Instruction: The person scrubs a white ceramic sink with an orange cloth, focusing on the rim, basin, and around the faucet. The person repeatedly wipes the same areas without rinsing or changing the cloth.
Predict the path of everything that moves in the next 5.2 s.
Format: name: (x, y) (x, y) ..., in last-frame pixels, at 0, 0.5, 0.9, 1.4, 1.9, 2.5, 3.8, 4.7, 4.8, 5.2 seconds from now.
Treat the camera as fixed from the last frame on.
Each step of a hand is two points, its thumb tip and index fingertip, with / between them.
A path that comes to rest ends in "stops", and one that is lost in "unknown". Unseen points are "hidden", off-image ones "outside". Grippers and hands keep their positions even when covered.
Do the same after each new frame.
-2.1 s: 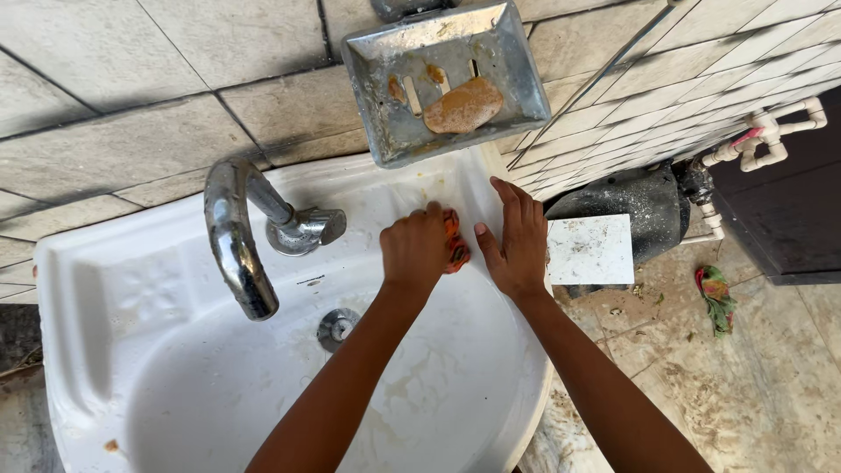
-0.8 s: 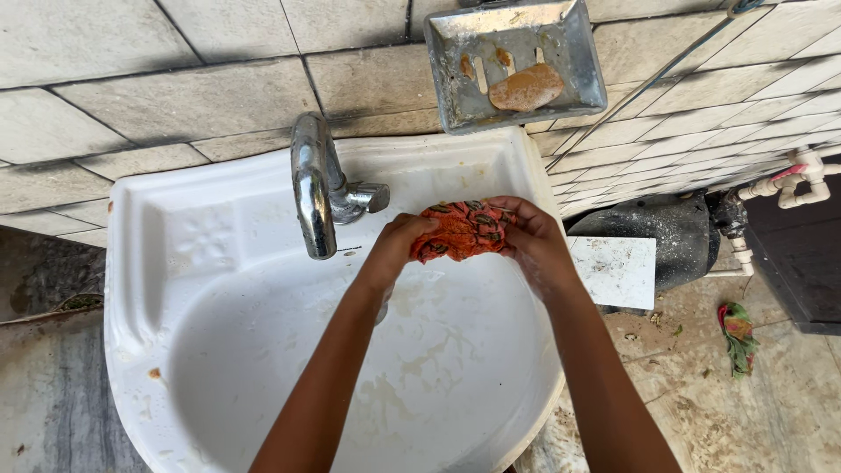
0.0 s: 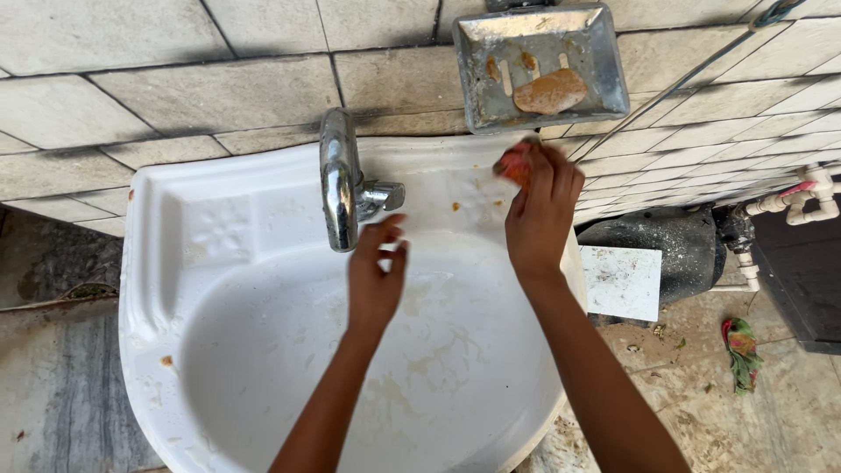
orange patterned cloth: (516, 163) (455, 191) (455, 202) (460, 193) (456, 173) (471, 196) hidden (492, 202) (485, 179) (484, 186)
left hand: (405, 247)/(403, 220) (307, 216)/(268, 178) (348, 257)/(306, 179) (349, 262)/(312, 185) (347, 261)/(312, 186) (348, 260)/(315, 184) (346, 262)/(314, 188) (341, 260)/(312, 185) stops
right hand: (523, 199)/(526, 159) (466, 207)/(470, 177) (471, 206)/(461, 201) (468, 199)/(461, 201) (476, 191)/(466, 190) (476, 201)/(471, 201) (471, 221)/(462, 217) (495, 197)/(493, 197) (495, 192)/(492, 192) (494, 204)/(493, 199)

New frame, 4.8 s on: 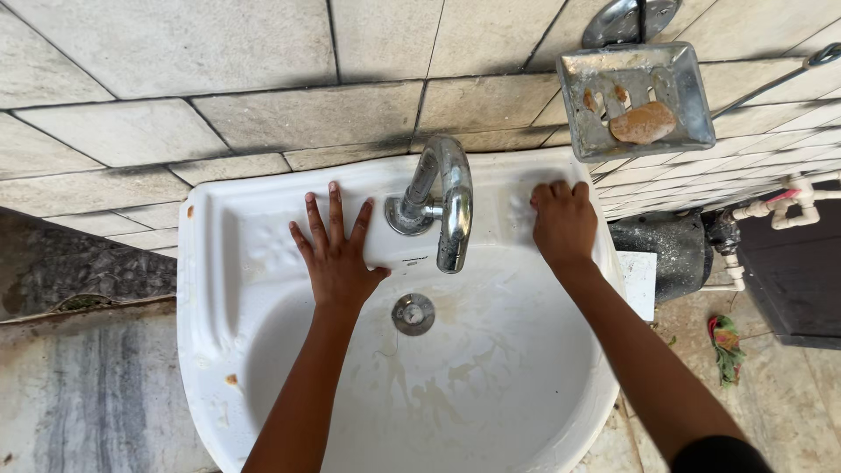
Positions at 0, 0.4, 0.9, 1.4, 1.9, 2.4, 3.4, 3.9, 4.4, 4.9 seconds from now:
orange patterned cloth: (536, 200) (535, 206) (533, 210) (487, 211) (496, 194) (480, 182) (551, 172) (515, 182) (533, 185) (469, 207)
right hand: (546, 212)/(542, 212) (543, 224)/(544, 219) (537, 230)/(535, 223) (500, 204)/(495, 191) (502, 202)/(499, 192) (484, 175)/(477, 157) (535, 163)/(541, 151) (509, 177)/(526, 185) (514, 185)/(523, 183) (462, 215)/(466, 191)

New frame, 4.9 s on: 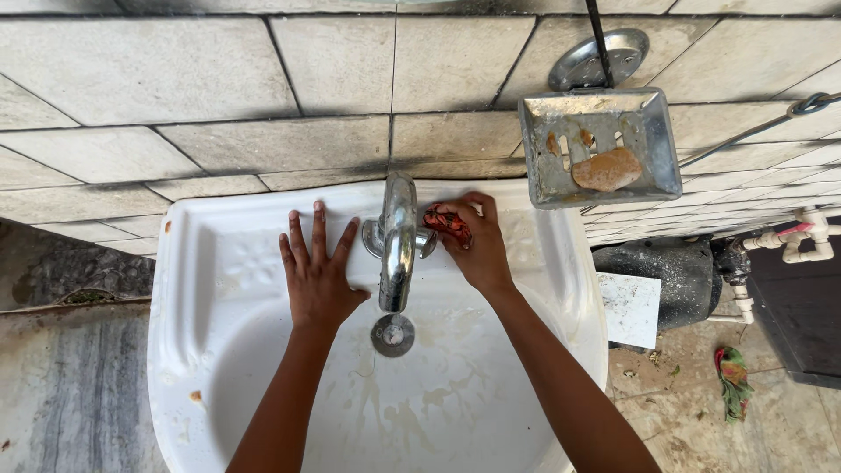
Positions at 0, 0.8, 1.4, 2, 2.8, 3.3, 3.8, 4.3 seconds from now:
orange patterned cloth: (448, 223) (531, 197) (522, 177) (450, 191) (528, 196) (536, 189) (521, 190) (529, 194)
right hand: (441, 232)/(445, 207) (543, 185)/(539, 188) (527, 178)/(530, 176) (458, 190)/(447, 168) (523, 190)/(517, 173) (538, 181)/(528, 168) (521, 179)/(509, 166) (531, 189)/(524, 173)

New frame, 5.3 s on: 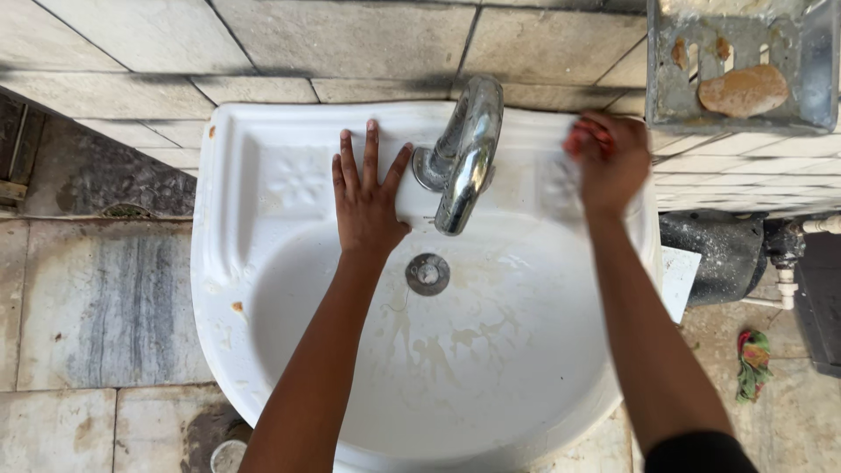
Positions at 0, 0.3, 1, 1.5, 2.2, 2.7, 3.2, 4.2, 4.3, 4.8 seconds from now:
orange patterned cloth: (587, 137) (518, 151) (579, 144) (575, 136) (673, 181) (658, 158) (658, 165) (662, 171) (664, 251) (656, 264)
left hand: (410, 229)/(410, 148) (409, 228)/(412, 146) (408, 232)/(412, 153) (409, 233)/(412, 150) (508, 268)/(530, 234) (549, 239)/(567, 193) stops
right hand: (584, 139)/(588, 119) (523, 153)/(520, 131) (585, 143)/(585, 122) (577, 138)/(575, 118) (661, 173)/(671, 156) (655, 174)/(665, 137) (659, 188)/(660, 155) (659, 182)/(658, 161) (666, 256)/(663, 234) (664, 272)/(658, 247)

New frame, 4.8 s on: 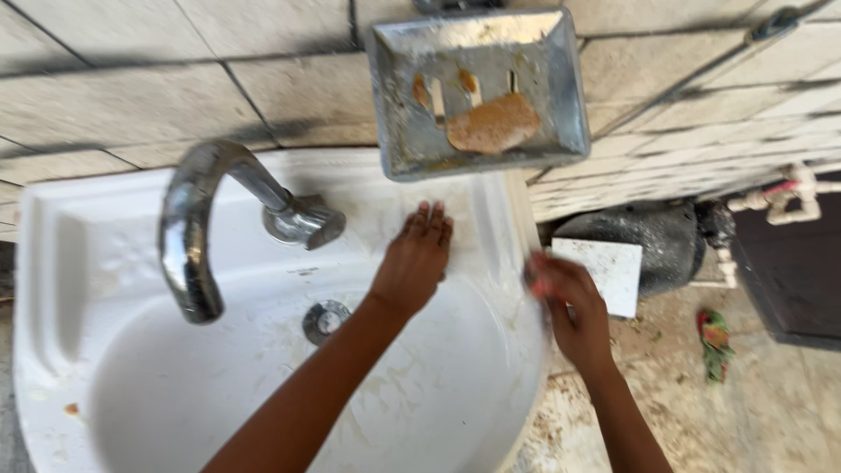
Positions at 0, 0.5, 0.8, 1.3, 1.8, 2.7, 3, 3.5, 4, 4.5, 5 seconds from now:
orange patterned cloth: (540, 281) (546, 281) (525, 170) (531, 168) (529, 162) (531, 176) (529, 173) (500, 162) (509, 159) (490, 162) (527, 161)
right hand: (553, 287)/(536, 264) (554, 287)/(545, 264) (522, 164)/(512, 158) (536, 164)/(532, 157) (541, 165)/(528, 157) (535, 168)/(520, 155) (538, 168)/(526, 160) (508, 165)/(505, 159) (503, 155)/(510, 159) (487, 150)/(495, 145) (526, 148)/(527, 149)

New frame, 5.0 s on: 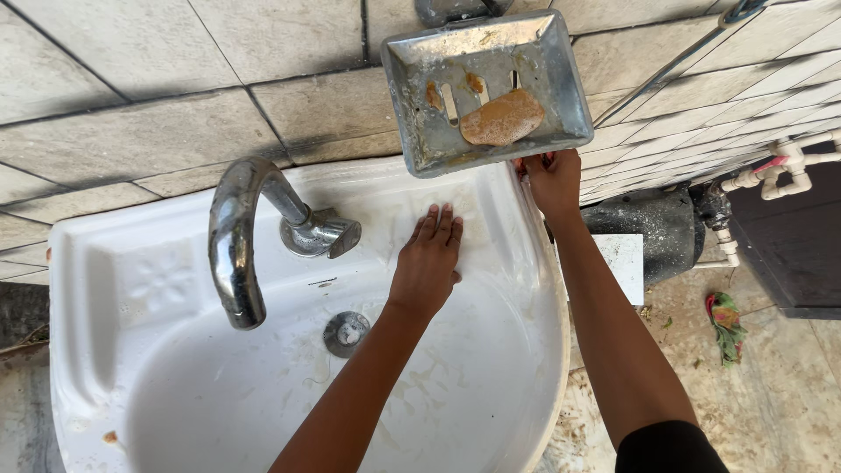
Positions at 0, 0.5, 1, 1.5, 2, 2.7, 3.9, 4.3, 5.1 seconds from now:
orange patterned cloth: (528, 163) (525, 193) (524, 193) (538, 226) (546, 251) (528, 200) (522, 176) (534, 218) (540, 225)
left hand: (454, 277)/(456, 220) (442, 266)/(446, 224) (446, 267)/(446, 222) (448, 267)/(446, 221) (448, 270)/(447, 218) stops
right hand: (526, 150)/(526, 151) (527, 198)/(518, 174) (530, 203)/(521, 176) (536, 225)/(525, 206) (558, 268)/(535, 232) (534, 207)/(519, 182) (528, 183)/(515, 160) (541, 227)/(521, 201) (544, 232)/(528, 211)

